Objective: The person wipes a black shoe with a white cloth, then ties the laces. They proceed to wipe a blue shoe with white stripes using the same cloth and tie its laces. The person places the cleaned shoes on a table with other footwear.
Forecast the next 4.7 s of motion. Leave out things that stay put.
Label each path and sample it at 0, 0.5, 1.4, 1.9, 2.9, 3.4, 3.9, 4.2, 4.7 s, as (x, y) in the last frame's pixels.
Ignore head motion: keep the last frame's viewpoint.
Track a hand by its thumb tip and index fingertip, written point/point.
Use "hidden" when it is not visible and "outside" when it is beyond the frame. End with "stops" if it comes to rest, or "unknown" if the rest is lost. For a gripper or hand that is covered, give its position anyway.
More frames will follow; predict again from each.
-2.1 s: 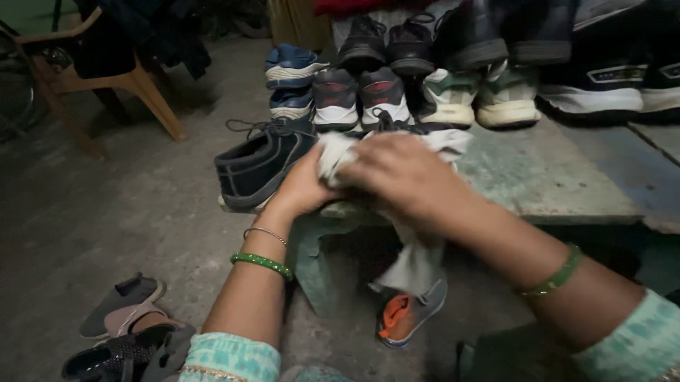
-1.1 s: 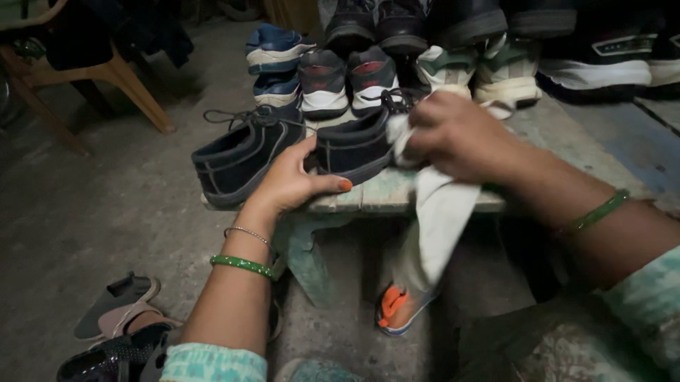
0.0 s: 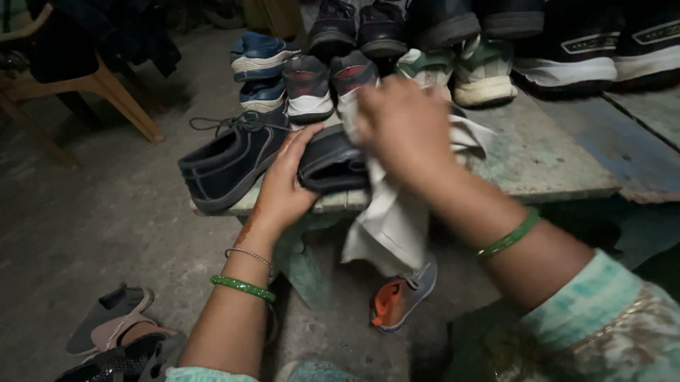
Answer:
white cloth: (395, 212) (446, 132) (427, 202) (449, 151) (340, 209) stops
black lace-up shoe: (345, 159) (335, 164) (371, 135) (376, 144) (429, 122) stops
black lace-up shoe: (232, 161) (232, 161) (232, 161) (232, 161) (262, 165) (253, 168) (251, 169) (246, 176) (252, 175)
left hand: (326, 183)/(320, 126) (331, 183)/(327, 127) (340, 164)/(323, 129) (376, 166)/(357, 140) (248, 137)/(244, 143) (224, 115)/(227, 129) (250, 127)/(243, 139) (232, 101)/(233, 116) (219, 102)/(222, 117)
right hand: (362, 124)/(369, 106) (353, 147)/(348, 127) (447, 121)/(449, 88) (420, 82)/(408, 60) (306, 125)/(315, 123) (279, 123)/(284, 121) (276, 81)/(275, 98) (272, 93)/(277, 111) (281, 102)/(290, 112)

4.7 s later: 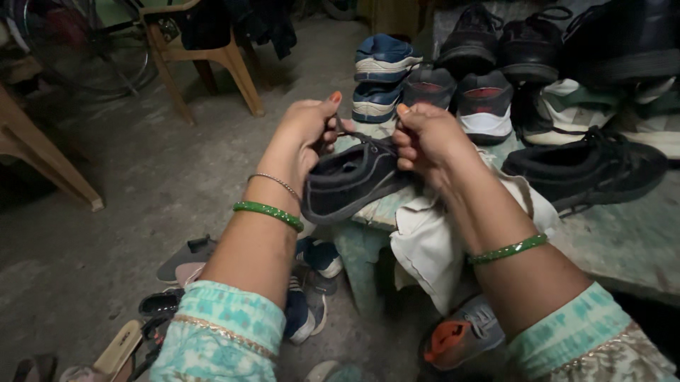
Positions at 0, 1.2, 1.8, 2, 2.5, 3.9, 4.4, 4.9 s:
white cloth: (430, 242) (372, 218) (368, 231) (397, 210) (425, 193) (404, 224) (423, 182) (399, 234)
black lace-up shoe: (356, 180) (346, 168) (345, 162) (352, 165) (405, 141) (372, 158) (394, 137) (355, 170)
left hand: (335, 96)/(335, 111) (343, 194)/(336, 163) (345, 195)/(340, 164) (350, 200)/(339, 152) (327, 194)/(327, 147) (321, 196)/(329, 151) (334, 189)/(303, 134) (336, 194)/(300, 126)
right hand: (401, 109)/(407, 122) (411, 147)/(415, 128) (394, 157)/(404, 149) (442, 157)/(442, 134) (321, 181)/(325, 155) (415, 151)/(424, 146) (337, 196)/(329, 178) (355, 174)/(349, 151)

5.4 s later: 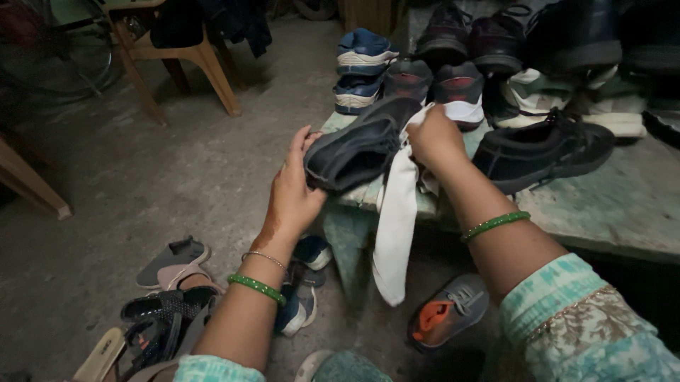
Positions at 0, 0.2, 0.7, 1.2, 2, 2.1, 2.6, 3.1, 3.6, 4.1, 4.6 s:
white cloth: (398, 207) (395, 210) (380, 185) (360, 232) (363, 217) (368, 207) (373, 205) (365, 220) (373, 207) (371, 214) (382, 210)
black lace-up shoe: (361, 146) (351, 145) (353, 145) (349, 140) (343, 154) (338, 156) (338, 156) (340, 156) (346, 151) (328, 163) (335, 159)
left hand: (328, 181)/(304, 126) (335, 174)/(301, 131) (320, 187)/(307, 159) (323, 198)/(303, 160) (333, 197)/(303, 158) (332, 196)/(304, 158) (341, 191)/(318, 161) (340, 185)/(311, 157) (339, 187)/(310, 154) (332, 194)/(318, 164) (333, 182)/(309, 157)
right hand: (412, 127)/(431, 117) (400, 146)/(404, 140) (308, 219)/(292, 201) (355, 205)/(348, 194) (398, 158)/(399, 147) (402, 124)/(403, 111) (381, 126)/(387, 123) (383, 165)/(394, 151) (412, 145)/(416, 144) (354, 113)/(367, 127) (372, 133)/(383, 142)

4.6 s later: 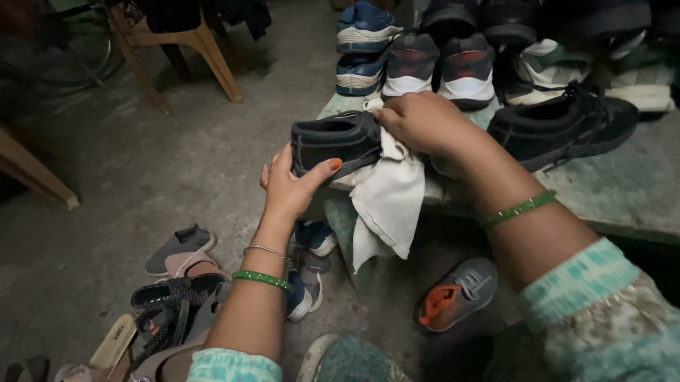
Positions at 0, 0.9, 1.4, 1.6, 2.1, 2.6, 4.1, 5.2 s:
white cloth: (389, 196) (387, 183) (378, 212) (356, 231) (381, 190) stops
black lace-up shoe: (338, 143) (346, 136) (346, 133) (353, 135) (281, 113) (380, 89) outside outside
left hand: (337, 167)/(311, 142) (339, 164)/(311, 141) (340, 164)/(311, 140) (328, 161)/(300, 139) (273, 147)/(219, 112) (361, 124)/(312, 85) (445, 29)/outside (511, 84)/(482, 32)
right hand: (378, 114)/(389, 123) (408, 99)/(423, 104) (374, 152)/(390, 140) (334, 198)/(345, 184) (379, 130)/(386, 120) (449, 97)/(460, 24) (520, 71)/(534, 78) (486, 128)/(512, 23)

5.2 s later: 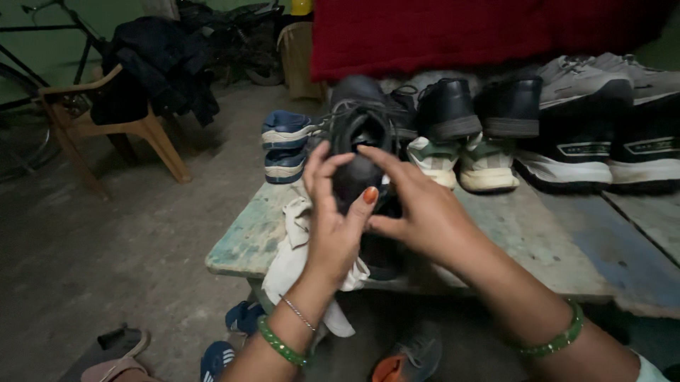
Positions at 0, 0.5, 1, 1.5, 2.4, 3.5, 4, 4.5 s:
black lace-up shoe: (382, 253) (390, 225) (381, 222) (382, 225) (382, 225) (382, 225) (384, 222) (338, 104)
black lace-up shoe: (359, 136) (454, 150) (403, 102) (398, 92) (401, 80) (405, 94) stops
left hand: (374, 191)/(349, 157) (395, 268)/(378, 229) (383, 263)/(361, 239) (350, 219)/(357, 197) (395, 117)/(388, 66) (391, 176)/(368, 173) (383, 239)/(363, 222) (334, 104)/(321, 102)
right hand: (364, 222)/(367, 151) (463, 189)/(468, 146) (405, 147)/(429, 118) (391, 112)/(410, 72) (410, 115)/(426, 60) (378, 151)/(369, 140) (389, 149)/(374, 137) (399, 122)/(381, 91)

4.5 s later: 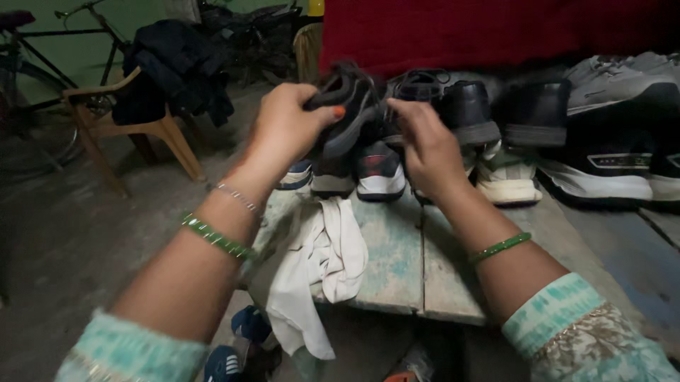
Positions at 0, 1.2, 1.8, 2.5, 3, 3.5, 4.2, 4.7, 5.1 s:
black lace-up shoe: (345, 111) (385, 95) (381, 93) (377, 97) hidden hidden hidden hidden hidden
left hand: (339, 113)/(325, 110) (383, 123)/(366, 71) (395, 122)/(376, 72) (380, 140)/(362, 93) (341, 241)/(330, 213) (283, 297)/(279, 258) outside outside outside
right hand: (411, 134)/(392, 100) (415, 139)/(405, 109) (418, 145)/(408, 111) (396, 144)/(390, 119) (352, 192)/(341, 181) (292, 296)/(280, 275) outside/(208, 372) (250, 371)/(245, 365) (251, 377)/(238, 376)

